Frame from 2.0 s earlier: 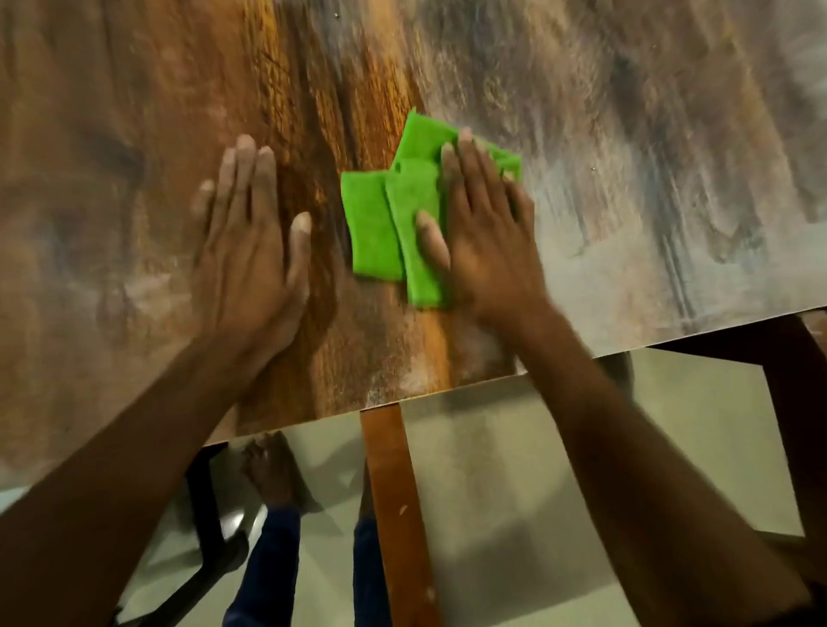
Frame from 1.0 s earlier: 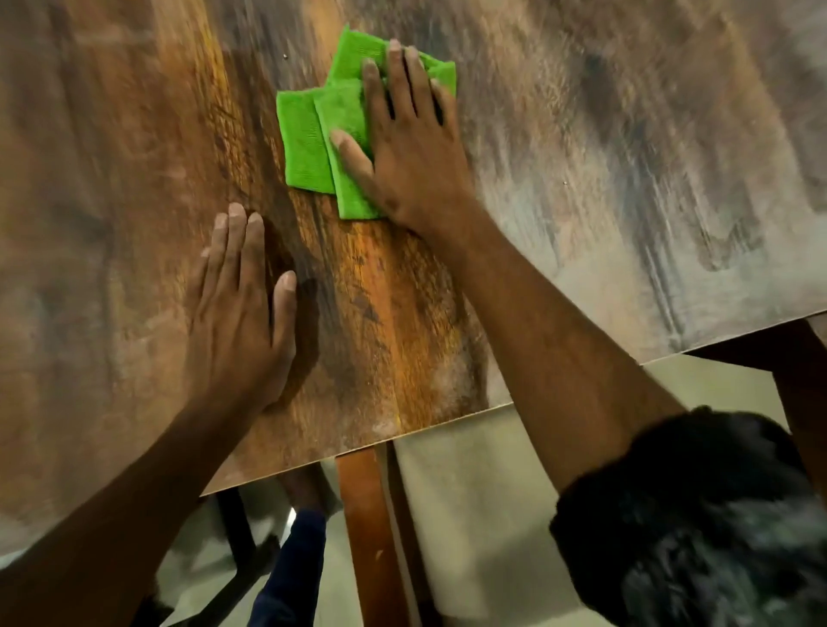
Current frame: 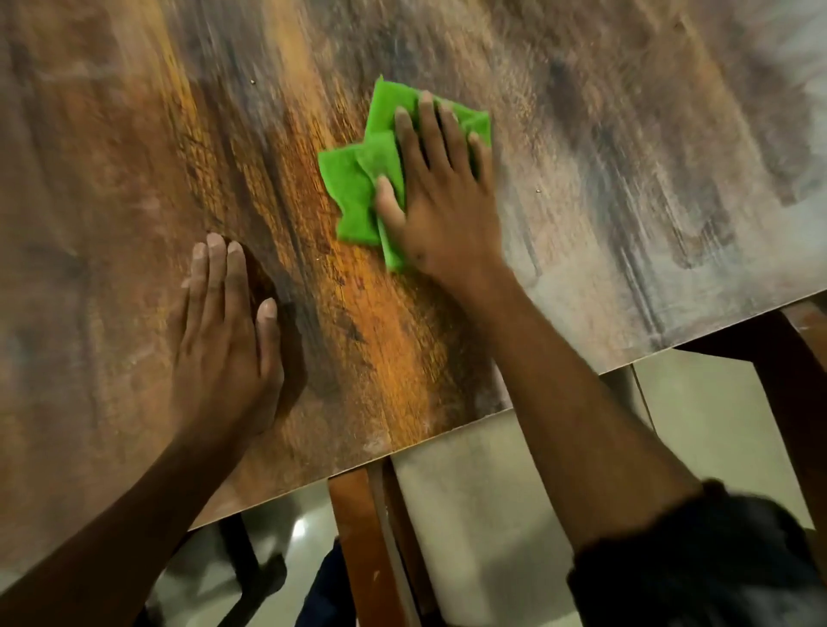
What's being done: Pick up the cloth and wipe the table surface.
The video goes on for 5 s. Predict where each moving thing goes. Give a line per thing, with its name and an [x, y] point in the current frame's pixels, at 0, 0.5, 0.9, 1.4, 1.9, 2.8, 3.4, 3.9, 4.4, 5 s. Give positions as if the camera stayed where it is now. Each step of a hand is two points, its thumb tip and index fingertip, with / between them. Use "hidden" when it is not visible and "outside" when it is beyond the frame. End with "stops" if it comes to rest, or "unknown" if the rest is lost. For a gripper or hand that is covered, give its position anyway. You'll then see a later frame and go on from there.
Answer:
green cleaning cloth: [406, 173] [492, 333] [338, 117] [468, 312] [454, 181] [454, 153] [298, 176] [459, 209] [489, 165] [520, 158]
left hand: [260, 302]/[223, 244] [264, 302]/[227, 243] [266, 303]/[227, 244] [268, 303]/[228, 245] [265, 301]/[226, 244] [263, 300]/[223, 245] [268, 302]/[225, 248] [307, 286]/[261, 220] [409, 205]/[377, 144] [460, 226]/[420, 166]
right hand: [381, 173]/[409, 105] [484, 347]/[486, 276] [309, 124]/[313, 58] [459, 324]/[460, 252] [438, 191]/[463, 131] [443, 163]/[445, 104] [265, 194]/[261, 125] [449, 218]/[444, 152] [479, 171]/[480, 111] [516, 164]/[512, 103]

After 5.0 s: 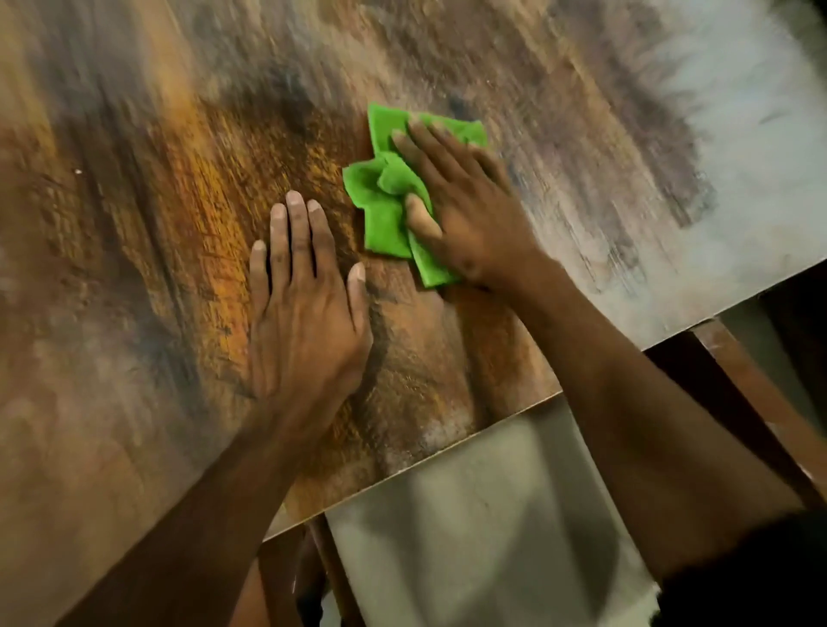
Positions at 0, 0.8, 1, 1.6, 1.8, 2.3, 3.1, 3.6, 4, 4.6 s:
green cleaning cloth: [413, 191] [451, 211] [439, 331] [459, 177] [522, 283] [540, 281] stops
left hand: [353, 263]/[306, 202] [347, 263]/[306, 200] [339, 262]/[306, 203] [347, 268]/[304, 206] [351, 268]/[306, 208] [465, 289]/[428, 217] unknown
right hand: [408, 197]/[403, 137] [446, 216]/[448, 159] [403, 338]/[465, 275] [459, 179]/[451, 125] [525, 289]/[516, 222] unknown

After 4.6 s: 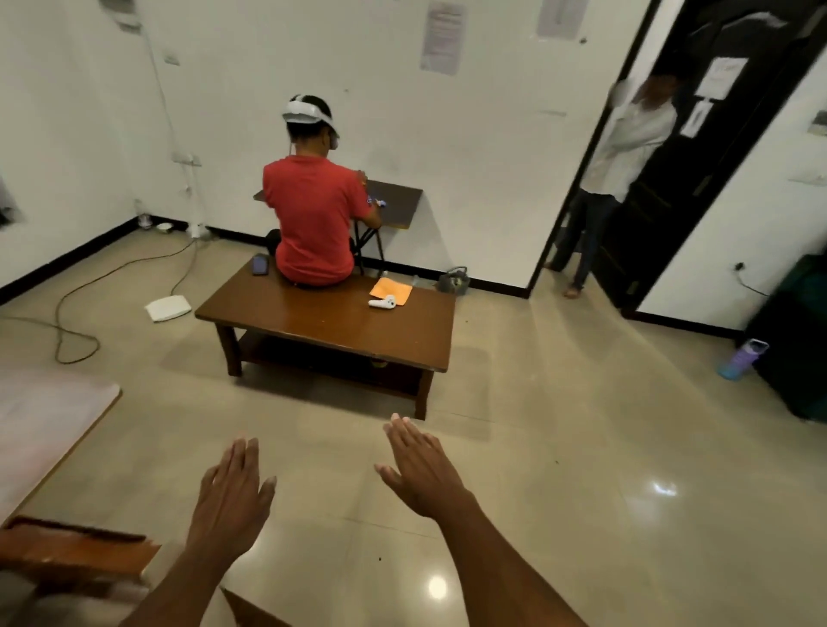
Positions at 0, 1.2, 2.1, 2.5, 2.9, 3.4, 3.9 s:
left hand: [269, 473]/[249, 440] [67, 352]/[8, 352] outside outside outside outside outside
right hand: [379, 461]/[390, 419] [147, 307]/[135, 290] outside outside outside outside outside

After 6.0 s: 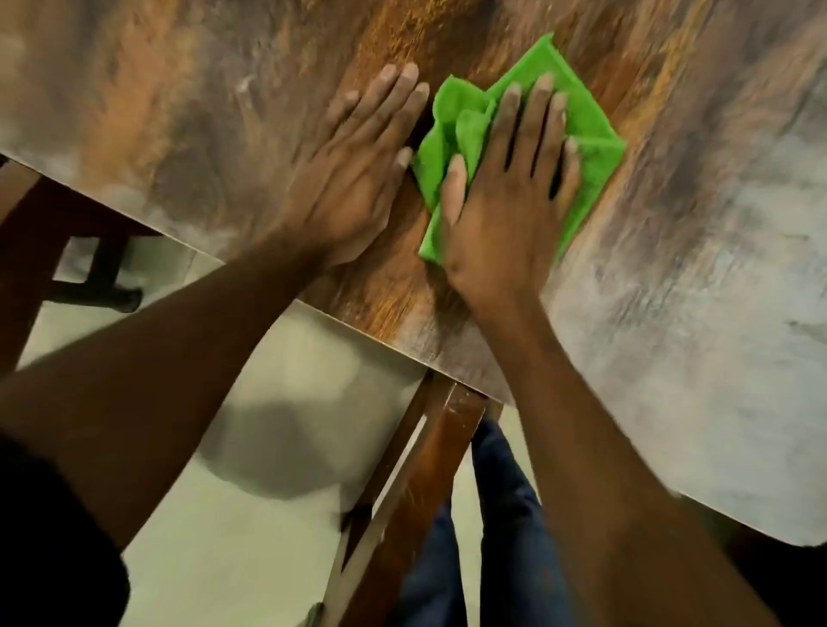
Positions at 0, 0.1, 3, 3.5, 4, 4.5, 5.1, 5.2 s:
green cleaning cloth: [514, 155] [472, 235] [498, 288] [763, 223] [626, 349] [687, 302] outside [729, 276]
right hand: [467, 154]/[535, 94] [415, 236]/[483, 178] [428, 303]/[508, 236] [687, 212]/[759, 156] [554, 365]/[619, 298] [575, 308]/[676, 265] [731, 205]/[823, 163] [614, 288]/[707, 247]

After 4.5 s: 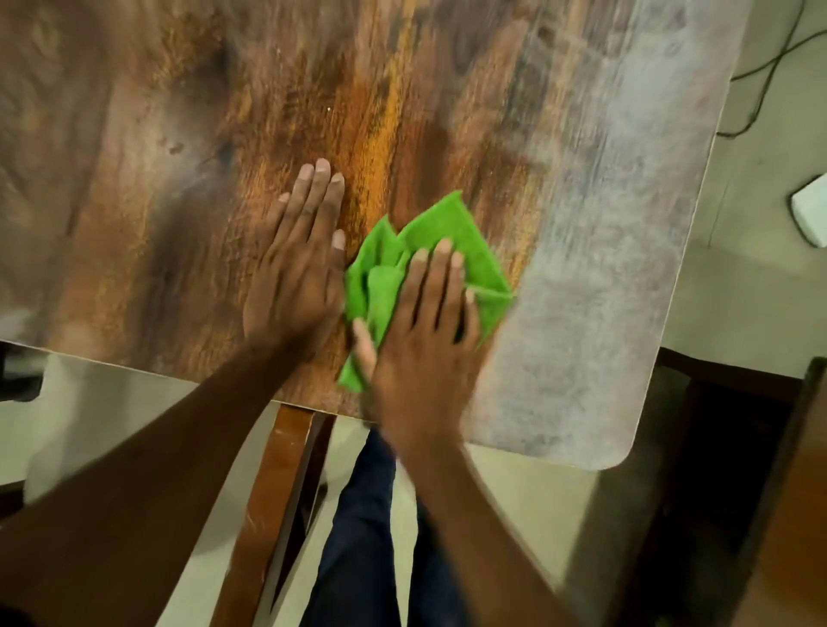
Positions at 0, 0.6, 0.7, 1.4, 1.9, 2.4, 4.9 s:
green cleaning cloth: [424, 290] [513, 180] [445, 264] [551, 202] [554, 238] [556, 273] [614, 333]
right hand: [361, 311]/[435, 255] [467, 195]/[529, 146] [388, 286]/[454, 235] [521, 228]/[574, 175] unknown

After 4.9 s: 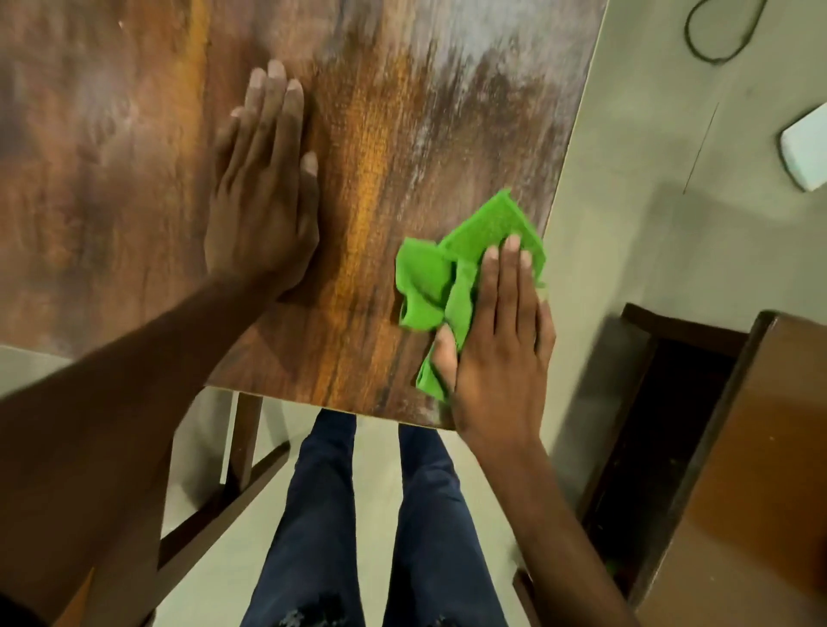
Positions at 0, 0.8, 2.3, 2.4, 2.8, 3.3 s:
green cleaning cloth: [473, 290] [413, 258] [383, 364] [426, 373] [327, 311] [503, 165]
right hand: [447, 318]/[501, 254] [380, 300]/[412, 216] [395, 408]/[334, 365] [451, 417]/[385, 385] [318, 352]/[254, 302] [525, 191]/[459, 152]

